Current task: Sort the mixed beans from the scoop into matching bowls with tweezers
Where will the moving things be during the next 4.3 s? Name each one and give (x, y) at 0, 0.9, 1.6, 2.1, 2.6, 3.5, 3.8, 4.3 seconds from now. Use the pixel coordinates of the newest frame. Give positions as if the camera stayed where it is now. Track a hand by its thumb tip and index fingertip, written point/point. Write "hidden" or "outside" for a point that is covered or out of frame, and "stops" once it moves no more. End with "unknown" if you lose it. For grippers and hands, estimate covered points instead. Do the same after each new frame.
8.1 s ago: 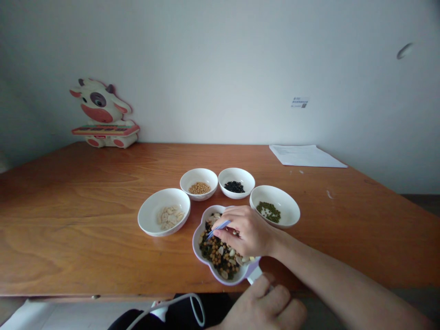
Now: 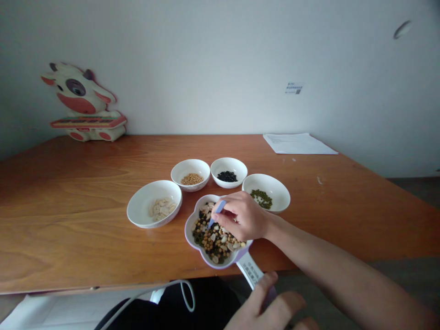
left hand: outside/(313, 323) (316, 328)/(309, 317) (311, 323)/(305, 319) (309, 329)/(308, 328) (303, 327)/(300, 326) (314, 329)/(307, 326) (309, 328)/(302, 320) (312, 327)/(308, 326)

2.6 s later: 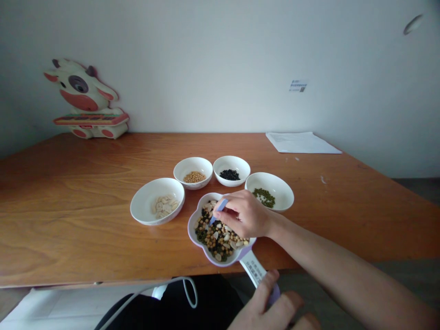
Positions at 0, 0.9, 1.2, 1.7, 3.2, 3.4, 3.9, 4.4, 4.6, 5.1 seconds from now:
light purple plastic tweezers: (219, 211) (218, 212) (220, 210) (222, 207) (215, 215) (215, 221) (219, 220) (217, 223) stops
left hand: (306, 326)/(303, 324) (318, 329)/(311, 325) (314, 327)/(305, 318) (316, 326)/(312, 325) (310, 316)/(304, 318) (313, 317)/(306, 318) (316, 322)/(310, 319) (316, 325)/(308, 319) stops
right hand: (215, 214)/(217, 219) (214, 215)/(217, 221) (216, 213)/(219, 218) (219, 208)/(221, 213) (211, 221)/(210, 222) (211, 227)/(212, 228) (215, 225)/(216, 229) (212, 228)/(212, 230) stops

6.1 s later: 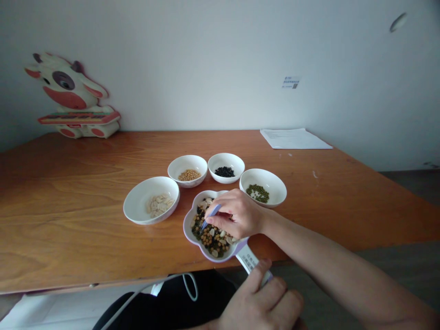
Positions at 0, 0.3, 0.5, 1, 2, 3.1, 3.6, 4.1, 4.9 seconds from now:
light purple plastic tweezers: (212, 215) (212, 215) (213, 214) (234, 186) (222, 209) (217, 214) (214, 215) (214, 214) (216, 211)
right hand: (207, 221)/(209, 224) (208, 220)/(210, 224) (210, 218)/(211, 222) (231, 189)/(231, 194) (219, 212)/(219, 216) (212, 217)/(213, 221) (210, 217)/(211, 222) (210, 215)/(212, 220) (213, 211)/(214, 218)

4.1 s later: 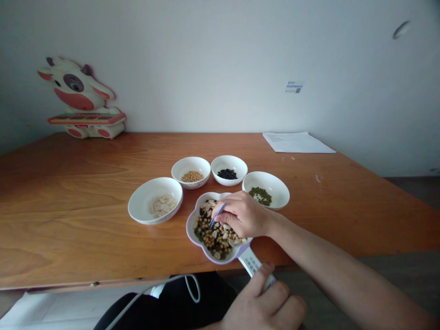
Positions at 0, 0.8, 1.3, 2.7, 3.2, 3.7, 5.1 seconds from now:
light purple plastic tweezers: (217, 215) (219, 213) (223, 211) (225, 210) (218, 215) (217, 214) (220, 210)
left hand: (311, 315)/(301, 309) (310, 318)/(297, 315) (309, 314)/(298, 313) (304, 306)/(297, 298) (282, 280)/(279, 290) (284, 281)/(277, 291) (285, 287)/(285, 284)
right hand: (214, 216)/(215, 222) (216, 213)/(217, 219) (221, 209)/(221, 217) (223, 213)/(221, 216) (214, 217)/(214, 222) (214, 215)/(213, 219) (217, 212)/(218, 217)

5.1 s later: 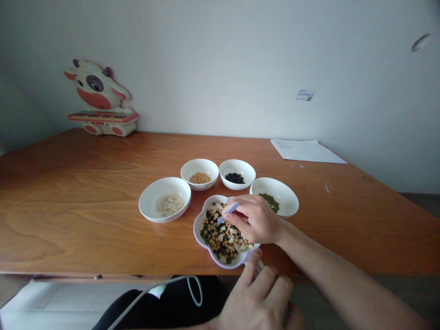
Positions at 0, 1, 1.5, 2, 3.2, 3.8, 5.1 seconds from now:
light purple plastic tweezers: (228, 214) (270, 177) (234, 212) (226, 218) (227, 213) (273, 175) (229, 211)
left hand: (293, 298)/(293, 296) (286, 291)/(297, 293) (290, 294)/(296, 292) (287, 291)/(293, 291) stops
right hand: (226, 215)/(225, 220) (267, 175)/(279, 187) (233, 213)/(231, 219) (224, 220)/(222, 224) (225, 214)/(224, 218) (267, 178)/(265, 184) (226, 212)/(227, 217)

